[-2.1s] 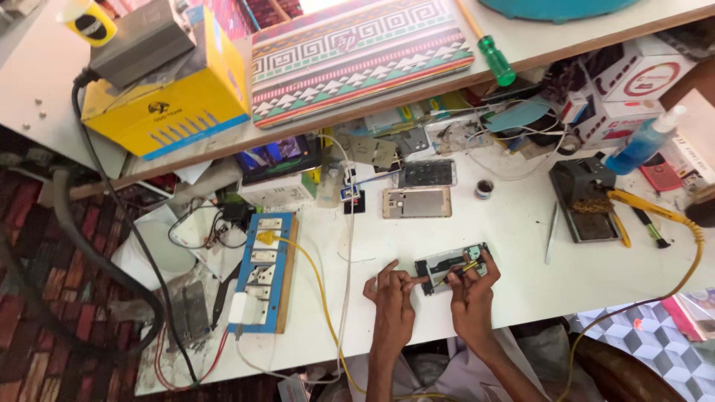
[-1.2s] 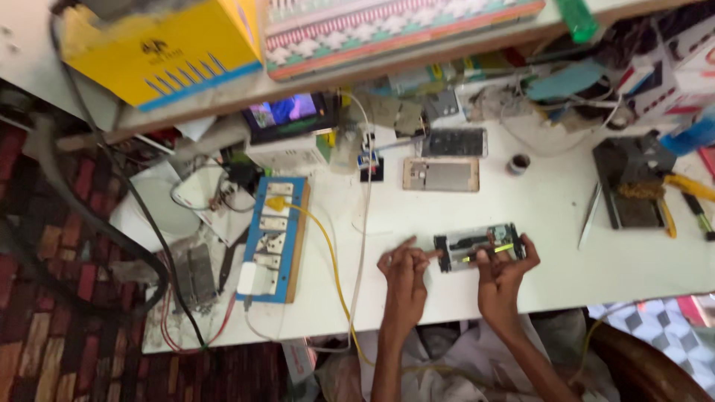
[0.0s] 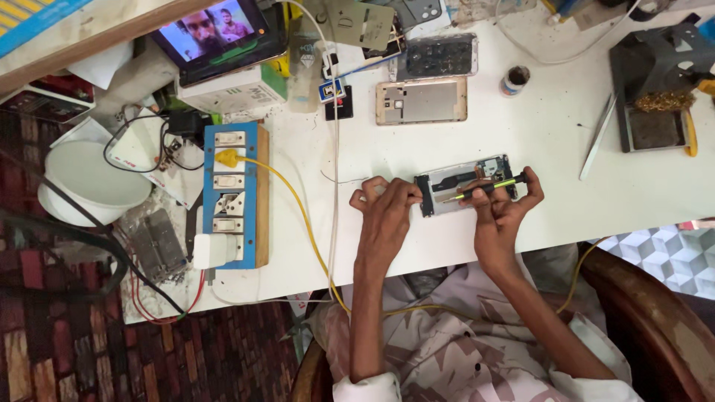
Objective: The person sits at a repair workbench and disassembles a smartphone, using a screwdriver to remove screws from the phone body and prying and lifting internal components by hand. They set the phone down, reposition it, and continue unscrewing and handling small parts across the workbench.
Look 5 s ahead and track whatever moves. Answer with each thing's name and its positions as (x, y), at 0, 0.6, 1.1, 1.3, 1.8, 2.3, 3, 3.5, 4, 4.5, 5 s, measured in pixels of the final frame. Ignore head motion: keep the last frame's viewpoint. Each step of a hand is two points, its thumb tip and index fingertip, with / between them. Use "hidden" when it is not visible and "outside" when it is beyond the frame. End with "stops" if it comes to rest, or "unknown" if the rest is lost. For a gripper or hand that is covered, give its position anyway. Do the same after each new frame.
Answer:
black and neon-green precision screwdriver: (487, 188) (489, 186) (494, 184) (495, 183) (496, 184) (481, 170) (483, 175) (504, 178) (482, 173) stops
left hand: (410, 203)/(417, 198) (409, 202)/(419, 195) (406, 204)/(421, 193) (406, 205)/(423, 190) (405, 217)/(421, 195) (442, 221)/(427, 184) (417, 195)/(425, 180) (428, 205)/(424, 191) (434, 211)/(427, 179) stops
right hand: (477, 191)/(521, 169) (478, 188)/(521, 165) (488, 186)/(525, 161) (491, 184)/(527, 158) (491, 184)/(529, 158) (473, 175)/(520, 151) (471, 177)/(518, 158) (497, 177)/(555, 167) (472, 170)/(519, 151) stops

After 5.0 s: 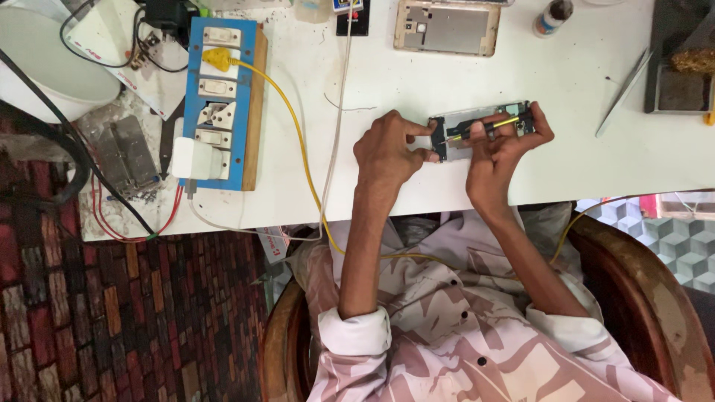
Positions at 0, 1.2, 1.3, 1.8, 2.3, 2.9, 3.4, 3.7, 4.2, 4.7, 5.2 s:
black and neon-green precision screwdriver: (487, 126) (458, 116) (459, 115) (457, 115) (457, 117) (458, 114) (462, 115) (460, 112) (469, 109) (467, 116) (494, 114)
left hand: (436, 163)/(433, 128) (436, 153)/(427, 133) (435, 158)/(431, 134) (450, 151)/(446, 109) (443, 136)/(459, 108) (439, 132)/(451, 114) (438, 142)/(443, 126) (435, 133)/(443, 126) (456, 137)/(454, 118) (436, 136)/(457, 116) (412, 144)/(429, 124)
right hand: (477, 122)/(531, 105) (444, 132)/(455, 101) (448, 129)/(469, 92) (470, 119)/(459, 95) (464, 110)/(460, 105) (470, 111)/(462, 111) (474, 121)/(465, 120) (470, 113)/(469, 118) (474, 104)/(478, 108) (474, 119)/(483, 124) (498, 104)/(532, 94)

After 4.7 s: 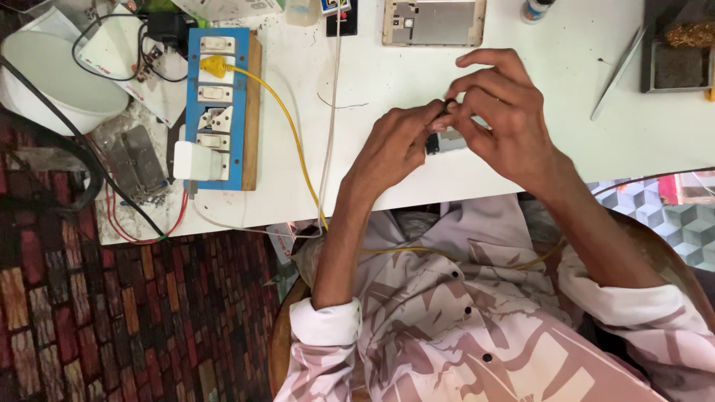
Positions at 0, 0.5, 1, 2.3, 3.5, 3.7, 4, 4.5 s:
black and neon-green precision screwdriver: (450, 106) (482, 103) (498, 106) (500, 109) (500, 110) (499, 109) (493, 112) (509, 84)
left hand: (424, 128)/(443, 107) (403, 138)/(418, 117) (407, 147)/(422, 139) (413, 129)/(412, 128) (419, 129)/(415, 126) (409, 132)/(416, 125) (420, 134)/(416, 103) (429, 149)/(422, 122)
right hand: (458, 108)/(466, 112) (485, 93)/(519, 81) (524, 92)/(553, 84) (528, 96)/(564, 92) (523, 100)/(561, 95) (523, 98)/(562, 95) (503, 105)/(541, 91) (512, 78)/(553, 65)

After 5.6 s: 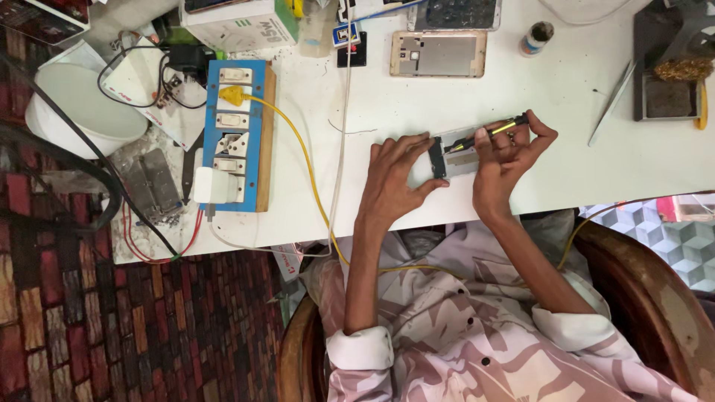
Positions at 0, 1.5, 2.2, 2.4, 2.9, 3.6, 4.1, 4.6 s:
black and neon-green precision screwdriver: (487, 133) (487, 133) (484, 136) (485, 135) (485, 134) (485, 134) (465, 134) (440, 131)
left hand: (447, 189)/(432, 141) (448, 192)/(433, 146) (448, 191)/(433, 147) (447, 191)/(432, 147) (448, 192)/(432, 147) (448, 192)/(432, 147) (446, 185)/(434, 144) (426, 151)/(438, 134)
right hand: (479, 131)/(530, 111) (479, 130)/(527, 113) (478, 130)/(526, 109) (478, 129)/(526, 108) (477, 129)/(525, 109) (475, 128)/(524, 107) (453, 139)/(468, 126) (465, 142)/(439, 127)

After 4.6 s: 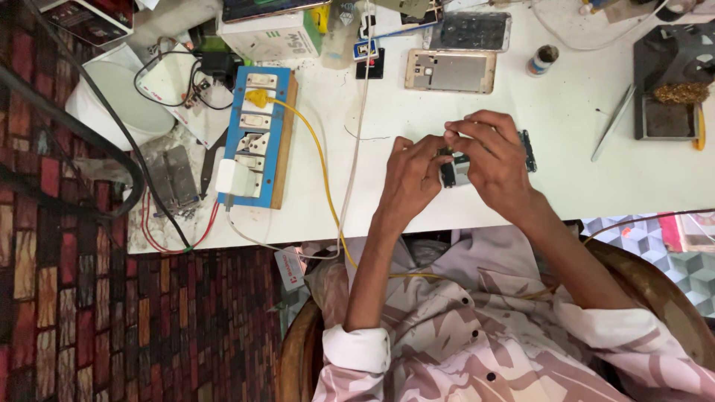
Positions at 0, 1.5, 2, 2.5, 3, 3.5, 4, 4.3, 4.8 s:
black and neon-green precision screwdriver: (450, 138) (436, 153) (463, 132) (435, 162) (425, 156) (425, 147) (426, 148) (429, 139) (431, 137)
opened smartphone body with exposed circuit board: (486, 160) (493, 155) (497, 151) (462, 169) (460, 169) (459, 169) (468, 166) stops
left hand: (436, 159)/(448, 143) (426, 173)/(436, 161) (477, 175)/(469, 128) (442, 199)/(426, 151) (413, 173)/(424, 156) (424, 202)/(407, 153) (432, 184)/(427, 157) (421, 155)/(438, 138) (420, 150)/(429, 141)
right hand: (473, 150)/(449, 134) (452, 161)/(443, 160) (478, 134)/(476, 117) (439, 176)/(437, 145) (445, 168)/(421, 144) (434, 157)/(425, 147) (436, 160)/(429, 149) (448, 147)/(433, 141) (451, 150)/(434, 144)

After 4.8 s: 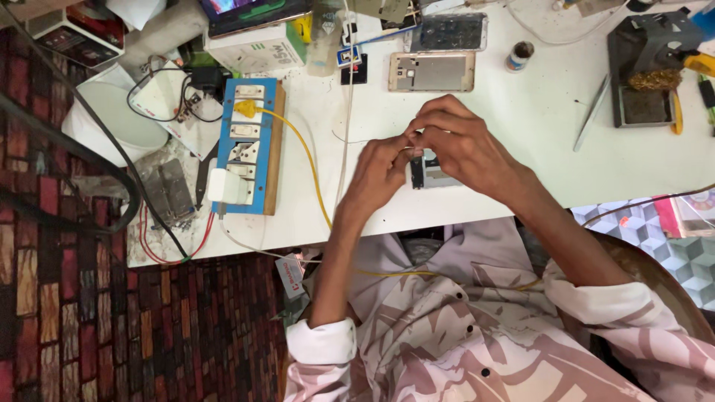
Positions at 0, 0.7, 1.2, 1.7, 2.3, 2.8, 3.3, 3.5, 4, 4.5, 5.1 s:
black and neon-green precision screwdriver: (416, 137) (418, 135) (423, 131) (412, 143) (412, 136) (422, 135) (426, 129) (430, 131) (412, 138) (421, 135) (422, 132)
left hand: (407, 151)/(416, 142) (411, 153)/(419, 145) (419, 191)/(418, 139) (434, 196)/(417, 148) (403, 149)/(415, 140) (412, 151)/(425, 140) (410, 149)/(430, 133) (413, 151)/(426, 151) (404, 160)/(400, 159) (412, 159)/(421, 151) (420, 146)/(428, 134)
right hand: (437, 149)/(419, 145) (425, 140)/(424, 133) (427, 137)/(425, 132) (428, 147)/(422, 144) (422, 143)/(418, 138) (431, 142)/(431, 140) (421, 142)/(435, 135) (422, 148)/(443, 140) (409, 150)/(423, 142) (426, 142)/(428, 137) (428, 138)/(429, 135)

